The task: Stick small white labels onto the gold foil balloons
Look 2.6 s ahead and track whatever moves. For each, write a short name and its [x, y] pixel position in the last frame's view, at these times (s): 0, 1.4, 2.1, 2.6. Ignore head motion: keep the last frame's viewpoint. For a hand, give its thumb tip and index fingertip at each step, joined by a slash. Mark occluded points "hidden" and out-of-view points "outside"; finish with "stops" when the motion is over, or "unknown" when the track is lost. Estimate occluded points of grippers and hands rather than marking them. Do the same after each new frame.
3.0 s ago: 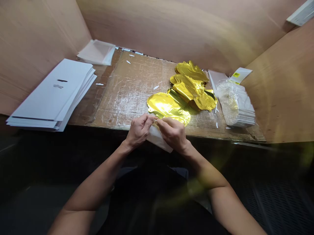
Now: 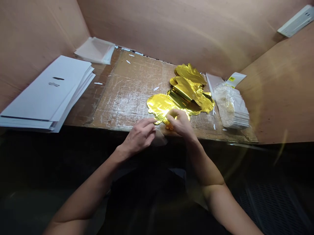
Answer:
translucent white label backing sheet: [158, 138] [163, 135] [159, 133] [151, 138]
left hand: [153, 131]/[155, 132] [154, 126]/[159, 117] [158, 120]/[154, 123] [154, 121]/[150, 127]
right hand: [165, 116]/[165, 120] [214, 85]/[211, 89] [165, 125]/[161, 122] [160, 129]/[157, 131]

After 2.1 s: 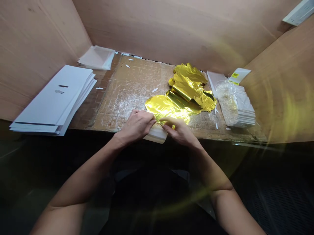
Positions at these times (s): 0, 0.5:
translucent white label backing sheet: [156, 134] [149, 138]
right hand: [163, 126]/[158, 123] [158, 130]/[155, 132]

